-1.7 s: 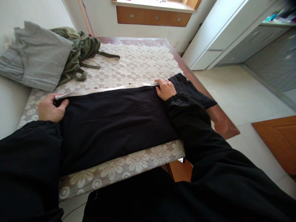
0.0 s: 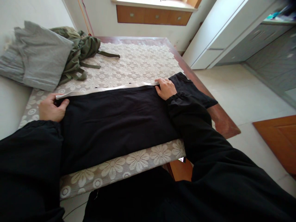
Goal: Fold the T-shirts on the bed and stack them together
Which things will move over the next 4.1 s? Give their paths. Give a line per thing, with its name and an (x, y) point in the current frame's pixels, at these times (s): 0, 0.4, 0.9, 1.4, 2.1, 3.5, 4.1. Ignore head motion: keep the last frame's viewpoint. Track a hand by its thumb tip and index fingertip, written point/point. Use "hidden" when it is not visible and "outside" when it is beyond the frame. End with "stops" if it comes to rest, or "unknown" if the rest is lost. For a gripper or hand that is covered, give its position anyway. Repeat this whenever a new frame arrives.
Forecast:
left hand: (68, 101)/(63, 95) (68, 101)/(64, 95) (68, 101)/(63, 95) (68, 101)/(64, 95) (68, 101)/(63, 95) (68, 101)/(63, 95) (61, 98)/(58, 96)

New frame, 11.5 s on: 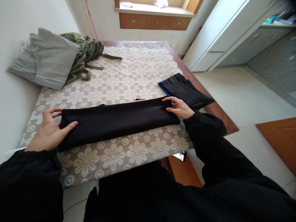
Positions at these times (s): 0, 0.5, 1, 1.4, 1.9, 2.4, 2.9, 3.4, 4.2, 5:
left hand: (76, 122)/(60, 110) (75, 139)/(55, 117) unknown
right hand: (165, 110)/(162, 102) (170, 124)/(163, 112) (172, 121)/(165, 112) (134, 119)/(129, 106) unknown

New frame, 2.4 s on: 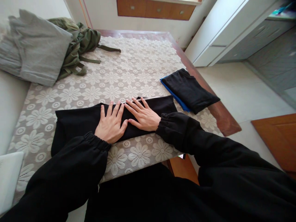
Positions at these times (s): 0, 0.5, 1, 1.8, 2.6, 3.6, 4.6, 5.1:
left hand: (126, 120)/(123, 104) (126, 120)/(123, 104) (126, 120)/(124, 104) (123, 121)/(118, 104) (113, 117)/(104, 102) (105, 111)/(98, 98) (106, 108)/(102, 99) (105, 109)/(102, 99)
right hand: (128, 121)/(123, 105) (128, 122)/(123, 106) (128, 122)/(123, 106) (132, 119)/(131, 102) (144, 110)/(144, 96) (144, 108)/(144, 95) (137, 104)/(136, 93) (137, 104)/(136, 94)

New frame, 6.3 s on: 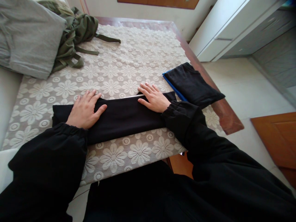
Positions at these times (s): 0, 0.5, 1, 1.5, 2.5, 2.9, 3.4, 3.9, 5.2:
left hand: (105, 105)/(101, 95) (104, 105)/(101, 94) (105, 105)/(101, 94) (104, 105)/(101, 94) (127, 131)/(121, 103) (128, 133)/(122, 103) (125, 136)/(120, 103) (104, 137)/(99, 106) (67, 140)/(55, 128)
right hand: (138, 101)/(137, 89) (138, 101)/(137, 89) (138, 101)/(137, 89) (138, 101)/(137, 89) (131, 131)/(123, 104) (129, 134)/(120, 106) (131, 134)/(121, 107) (147, 131)/(137, 106) (84, 148)/(70, 120)

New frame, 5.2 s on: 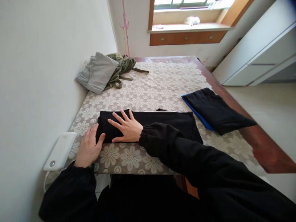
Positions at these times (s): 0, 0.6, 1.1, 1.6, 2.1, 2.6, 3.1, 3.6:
black T-shirt with white stripe: (147, 122) (147, 122) (147, 122) (147, 122) (145, 127) (148, 128) (151, 130) (154, 131)
left hand: (104, 134)/(98, 125) (107, 132)/(100, 122) (107, 131)/(99, 122) (108, 132)/(99, 121) (108, 127)/(104, 123) unknown
right hand: (112, 142)/(109, 120) (124, 140)/(122, 120) (176, 134)/(173, 118) (154, 132)/(151, 127) (155, 132)/(151, 127) (154, 132)/(148, 123) (165, 101)/(148, 113) (169, 120)/(163, 115)

